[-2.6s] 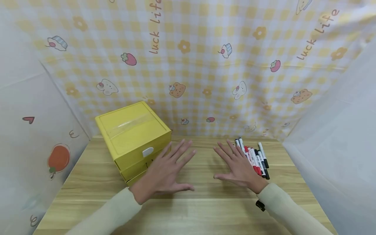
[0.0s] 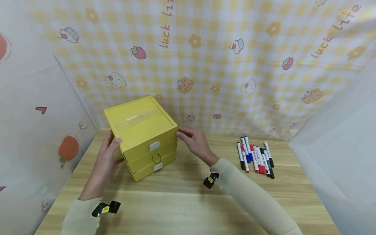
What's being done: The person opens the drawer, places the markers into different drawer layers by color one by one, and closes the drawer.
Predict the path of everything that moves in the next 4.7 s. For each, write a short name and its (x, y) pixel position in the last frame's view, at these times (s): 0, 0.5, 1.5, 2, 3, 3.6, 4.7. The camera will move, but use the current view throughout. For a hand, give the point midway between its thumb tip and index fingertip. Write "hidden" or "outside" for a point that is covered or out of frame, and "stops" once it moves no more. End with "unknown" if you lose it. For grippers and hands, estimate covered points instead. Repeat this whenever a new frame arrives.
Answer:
yellow three-drawer box: (144, 136) (143, 135) (157, 137) (166, 138) (184, 140) (192, 140) (201, 136)
yellow drawer with white handle: (153, 146) (153, 145) (164, 149) (170, 151) (187, 153) (194, 153) (202, 148)
left hand: (112, 132) (112, 132) (126, 133) (134, 131) (155, 129) (165, 127) (176, 121)
right hand: (174, 131) (173, 131) (186, 137) (193, 140) (211, 148) (219, 150) (226, 148)

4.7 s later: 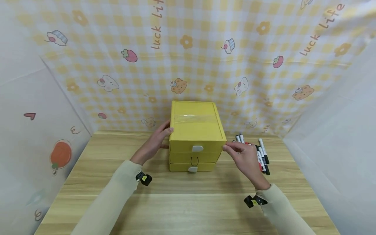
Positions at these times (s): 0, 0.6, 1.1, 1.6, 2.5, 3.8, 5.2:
left hand: (170, 123) (170, 121) (167, 121) (167, 125) (164, 133) stops
right hand: (221, 147) (221, 145) (217, 144) (217, 145) (205, 147) (197, 149) (199, 166)

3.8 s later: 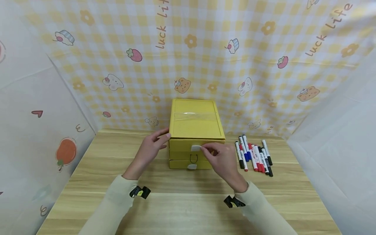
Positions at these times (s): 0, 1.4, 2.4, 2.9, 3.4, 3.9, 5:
yellow drawer with white handle: (196, 146) (197, 154) (198, 159) stops
right hand: (200, 148) (201, 166) (203, 180) (210, 175) (234, 150) (239, 144) (238, 160)

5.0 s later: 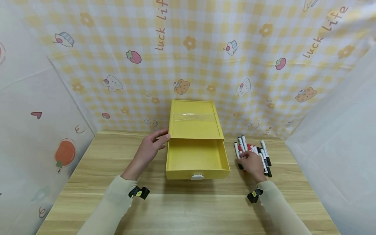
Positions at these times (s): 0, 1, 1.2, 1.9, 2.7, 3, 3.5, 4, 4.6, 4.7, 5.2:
black-capped marker with black end: (238, 155) (234, 155) (234, 155) (236, 152) (238, 147) (237, 147) (237, 143) (237, 138) (237, 132) (237, 131) (235, 129)
right hand: (237, 160) (236, 161) (236, 160) (238, 157) (240, 152) (240, 151) (239, 148) (242, 144) (244, 139) (244, 139) (242, 136)

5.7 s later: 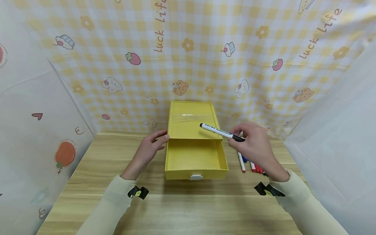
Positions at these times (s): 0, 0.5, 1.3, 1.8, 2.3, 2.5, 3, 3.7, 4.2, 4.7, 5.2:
black-capped marker with black end: (222, 133) (208, 139) (193, 143) (189, 147) (189, 150) (190, 153) (188, 157) (183, 158) stops
right hand: (229, 137) (217, 143) (201, 145) (196, 149) (198, 154) (198, 158) (194, 164) (191, 166) (204, 151) (222, 146) (240, 147)

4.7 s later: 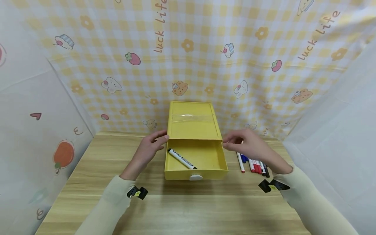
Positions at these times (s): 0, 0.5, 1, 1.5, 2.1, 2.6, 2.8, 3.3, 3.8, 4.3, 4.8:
black-capped marker with white end: hidden hidden hidden (263, 153) (264, 154) (264, 154) (264, 154) (264, 153) (266, 152) (263, 149) (258, 146)
right hand: (222, 146) (240, 148) (250, 151) (260, 152) (267, 156) (267, 157) (267, 158) (267, 160) (267, 159) (265, 154) (260, 152)

